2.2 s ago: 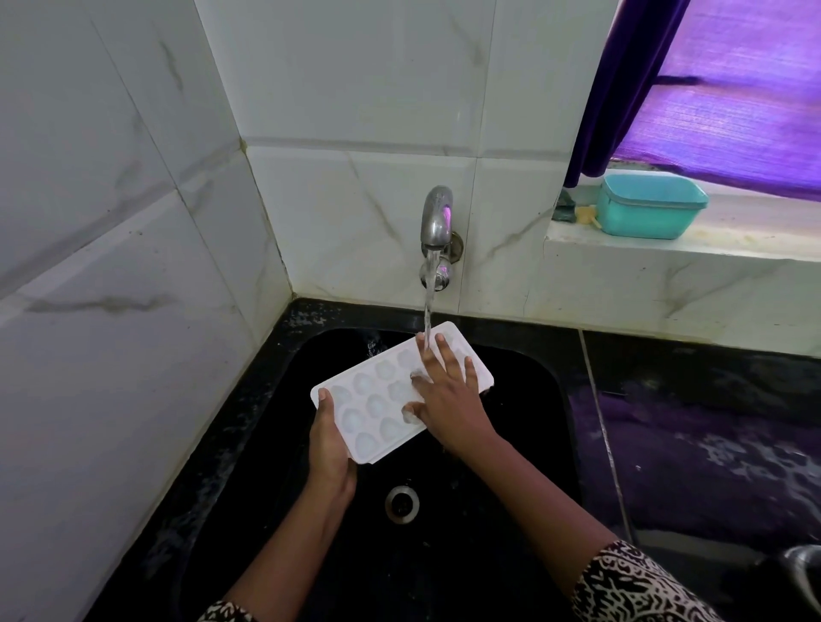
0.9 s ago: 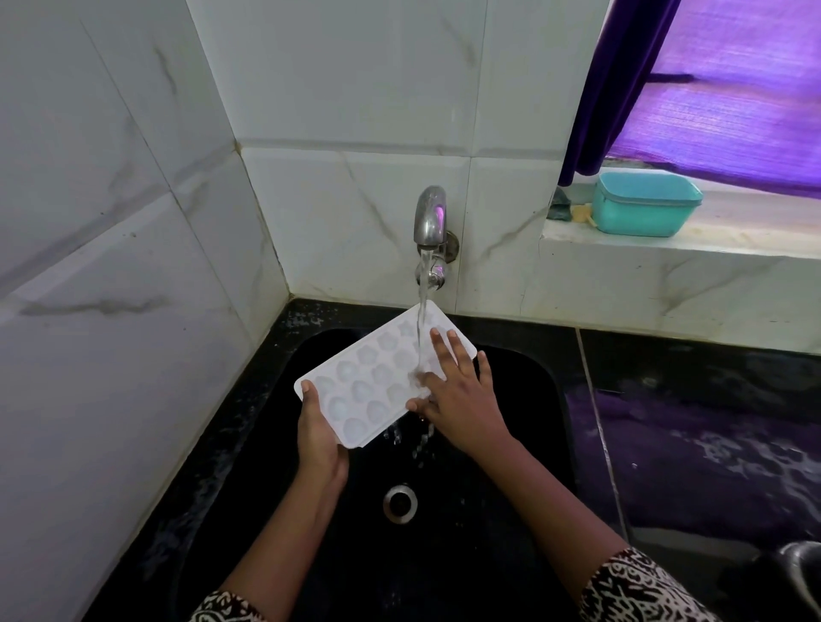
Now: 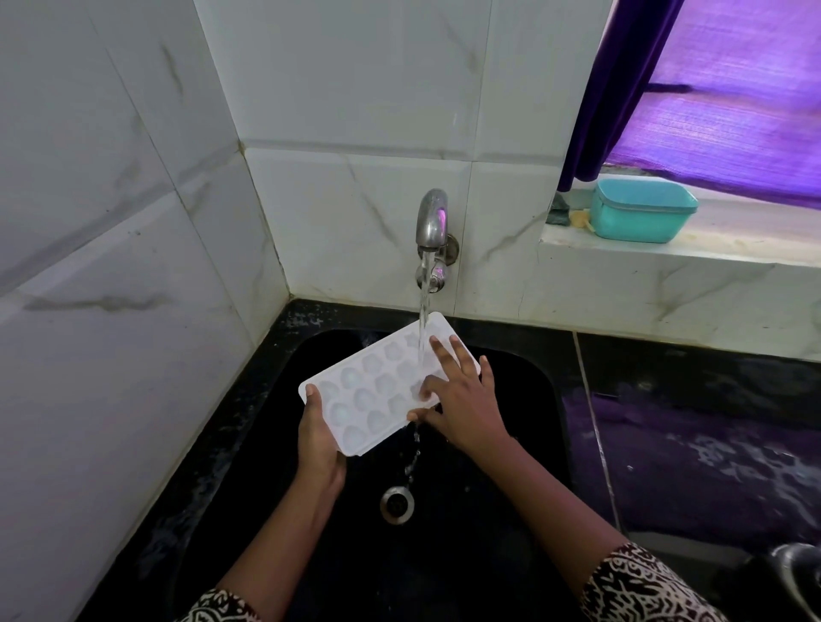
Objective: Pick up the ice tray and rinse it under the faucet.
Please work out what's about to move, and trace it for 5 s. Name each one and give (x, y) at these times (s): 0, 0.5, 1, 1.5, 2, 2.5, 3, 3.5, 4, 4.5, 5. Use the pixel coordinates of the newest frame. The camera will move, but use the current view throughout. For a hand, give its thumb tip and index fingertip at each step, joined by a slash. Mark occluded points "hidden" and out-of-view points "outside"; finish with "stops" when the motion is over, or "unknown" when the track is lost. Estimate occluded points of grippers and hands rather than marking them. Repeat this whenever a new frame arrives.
white plastic ice tray: (390, 383) (392, 379) (396, 387) (401, 390) (440, 400) (438, 404) (434, 407) (435, 402) (433, 409) (429, 401) (423, 387)
left hand: (312, 383)/(347, 382) (312, 377)/(346, 375) (318, 381)/(353, 381) (326, 384)/(359, 387) (360, 390)/(397, 396) (358, 390)/(394, 396) (354, 394)/(390, 401) (354, 390)/(390, 395) (353, 395)/(387, 402) (352, 390)/(388, 396) (348, 382)/(385, 385)
right hand: (408, 410)/(425, 397) (406, 409)/(419, 393) (408, 416)/(420, 399) (417, 419)/(433, 403) (410, 394)/(415, 377) (408, 396)/(410, 382) (403, 401)/(405, 388) (402, 396)/(403, 385) (400, 400)/(405, 388) (398, 394)/(401, 384) (412, 396)/(417, 385)

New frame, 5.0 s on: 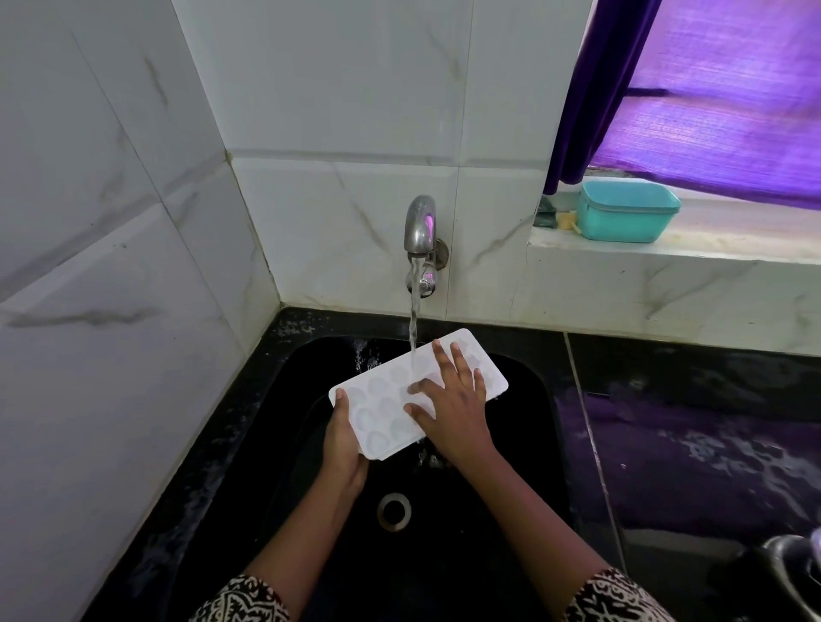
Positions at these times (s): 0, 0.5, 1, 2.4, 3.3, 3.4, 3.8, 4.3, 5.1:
white plastic ice tray: (417, 392) (418, 387) (416, 391) (415, 396) (402, 374) (404, 376) (410, 376) (408, 376) (408, 386)
left hand: (341, 390)/(378, 392) (343, 384)/(376, 387) (340, 389)/(373, 392) (340, 394)/(374, 397) (335, 377)/(364, 378) (335, 377)/(364, 379) (343, 379)/(372, 380) (336, 376)/(367, 377) (338, 387)/(374, 389)
right hand: (406, 402)/(410, 390) (399, 402)/(407, 388) (396, 407)/(409, 397) (394, 411)/(403, 399) (399, 398)/(411, 396) (400, 398)/(407, 396) (406, 396)/(417, 400) (403, 410)/(410, 401) (403, 420)/(417, 409)

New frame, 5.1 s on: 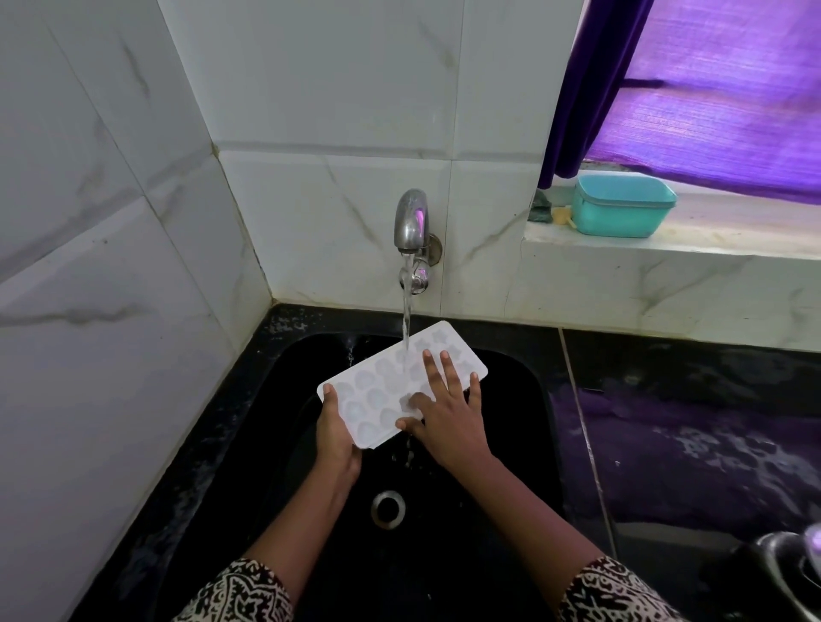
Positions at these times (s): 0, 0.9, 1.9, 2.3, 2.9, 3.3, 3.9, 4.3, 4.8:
white plastic ice tray: (402, 383) (429, 386) (442, 405) (442, 406) (444, 413) (446, 408) (436, 402) (430, 387) (438, 375)
left hand: (330, 385)/(367, 386) (350, 379)/(390, 380) (362, 386)/(395, 393) (366, 385)/(396, 393) (367, 390)/(396, 398) (366, 386)/(399, 398) (358, 386)/(389, 394) (354, 374)/(389, 383) (358, 366)/(400, 374)
right hand: (395, 418)/(410, 407) (394, 388)/(393, 375) (403, 403)/(406, 397) (405, 405)/(408, 401) (403, 411)/(396, 395) (397, 407)/(397, 395) (385, 412)/(385, 388) (418, 399)/(413, 387) (391, 403)/(400, 387)

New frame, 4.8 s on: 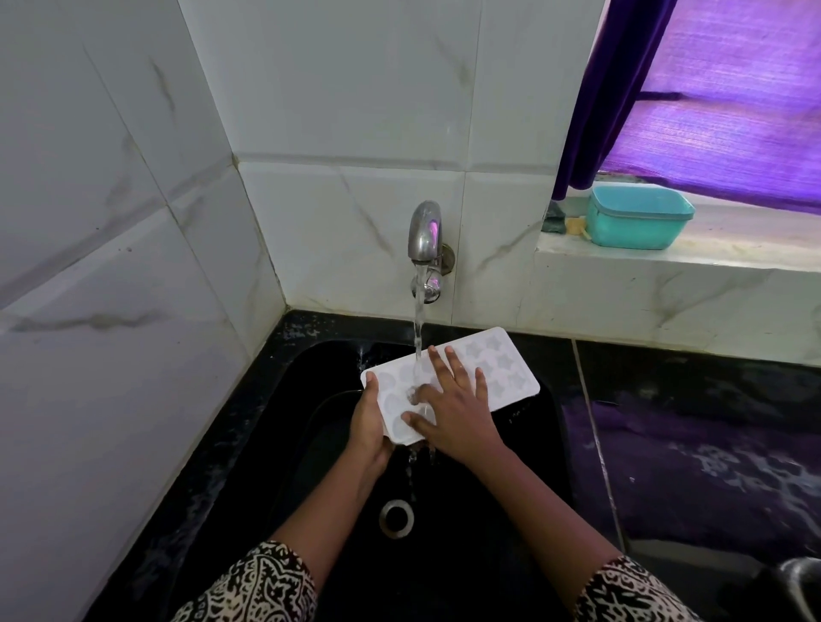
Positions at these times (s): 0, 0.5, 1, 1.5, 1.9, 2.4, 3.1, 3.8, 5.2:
white plastic ice tray: (449, 385) (446, 389) (444, 396) (443, 395) (439, 398) (440, 392) (431, 375) (429, 371) (437, 381)
left hand: (369, 374)/(411, 383) (368, 380)/(409, 387) (367, 387)/(410, 389) (366, 388)/(410, 392) (363, 390)/(404, 395) (366, 384)/(407, 386) (358, 372)/(401, 374) (356, 365)/(397, 369) (361, 371)/(405, 377)
right hand: (402, 412)/(411, 396) (399, 423)/(410, 399) (391, 428)/(412, 414) (391, 432)/(406, 414) (386, 433)/(406, 413) (393, 425)/(404, 413) (399, 425)/(410, 415) (398, 423)/(410, 405) (396, 432)/(411, 415)

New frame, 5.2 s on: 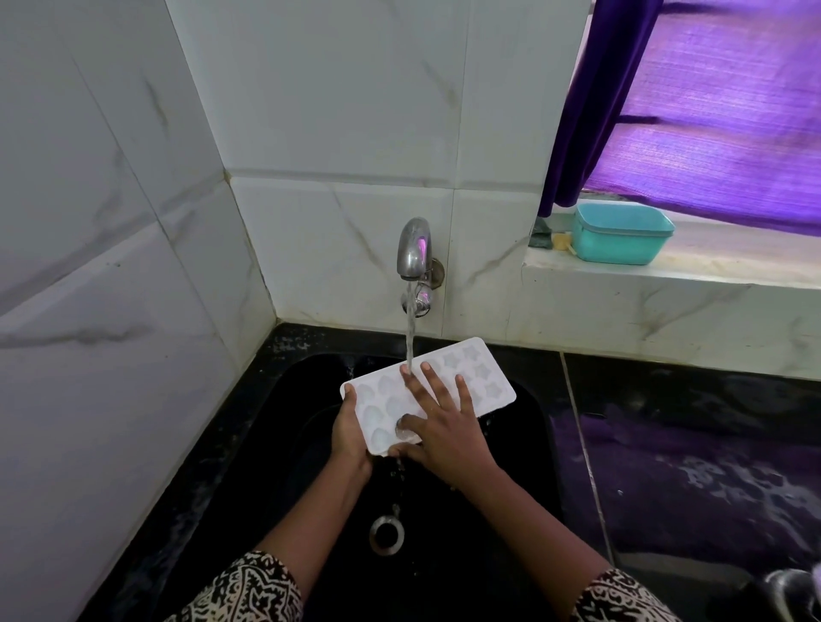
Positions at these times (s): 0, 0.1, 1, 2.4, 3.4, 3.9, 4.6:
white plastic ice tray: (427, 395) (428, 393) (440, 413) (466, 424) (465, 421) (460, 429) (464, 405)
left hand: (351, 385)/(395, 391) (352, 382)/(395, 389) (363, 400)/(410, 407) (382, 395)/(415, 406) (380, 395)/(414, 406) (377, 398)/(414, 408) (380, 382)/(419, 385)
right hand: (385, 447)/(401, 429) (389, 449)/(408, 434) (396, 457)/(417, 434) (397, 422)/(402, 399) (387, 416)/(392, 410) (400, 422)/(388, 414) (399, 428)/(392, 416)

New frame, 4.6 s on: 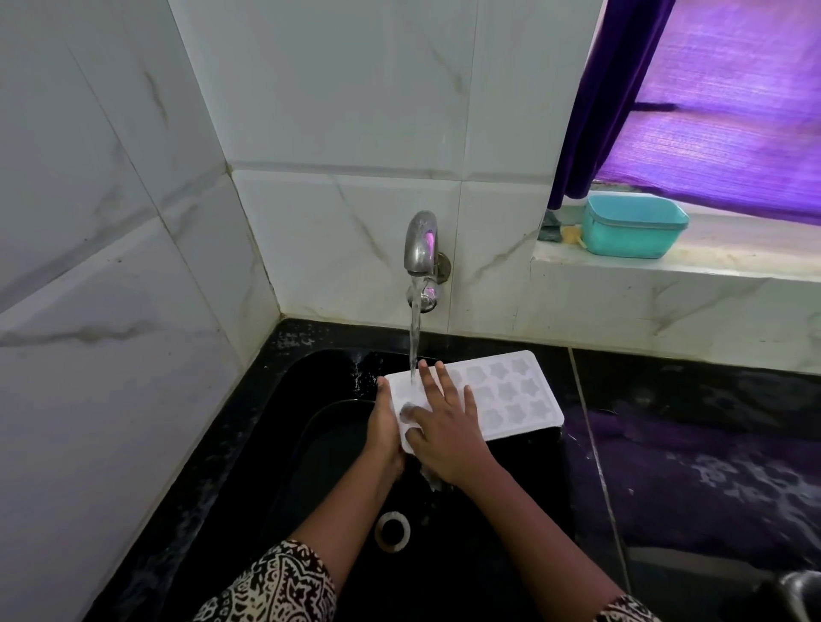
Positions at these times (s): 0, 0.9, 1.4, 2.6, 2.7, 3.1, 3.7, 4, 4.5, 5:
white plastic ice tray: (471, 401) (437, 396) (438, 399) (434, 395) (438, 399) (431, 389) (426, 386) (423, 397) (432, 396) (430, 392)
left hand: (386, 378)/(425, 381) (355, 384)/(399, 386) (354, 405)/(398, 405) (356, 418)/(405, 411) (356, 423)/(407, 417) (353, 411)/(401, 405) (346, 407)/(394, 403) (345, 415)/(391, 413) (350, 406)/(395, 401) (349, 403)/(396, 399)
right hand: (406, 425)/(398, 414) (390, 431)/(375, 418) (387, 432)/(388, 433) (396, 454)/(395, 435) (397, 456)/(394, 440) (409, 459)/(407, 446) (398, 452)/(397, 447) (393, 471)/(390, 460) (397, 463)/(398, 451) (396, 446)/(396, 449)

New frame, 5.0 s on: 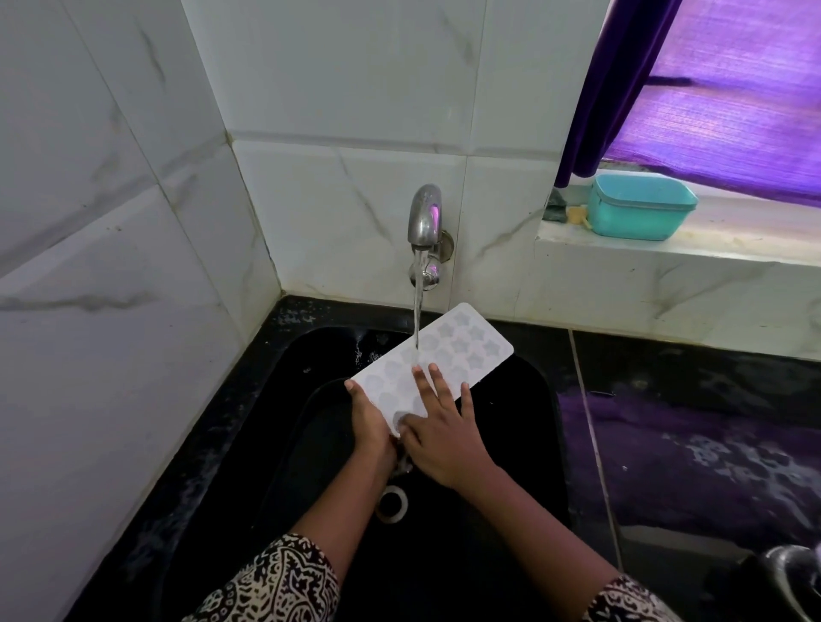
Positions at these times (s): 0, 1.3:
white plastic ice tray: (430, 369) (407, 428)
left hand: (350, 378)/(396, 376) (324, 422)/(361, 428)
right hand: (396, 420)/(395, 423) (421, 425)/(421, 388)

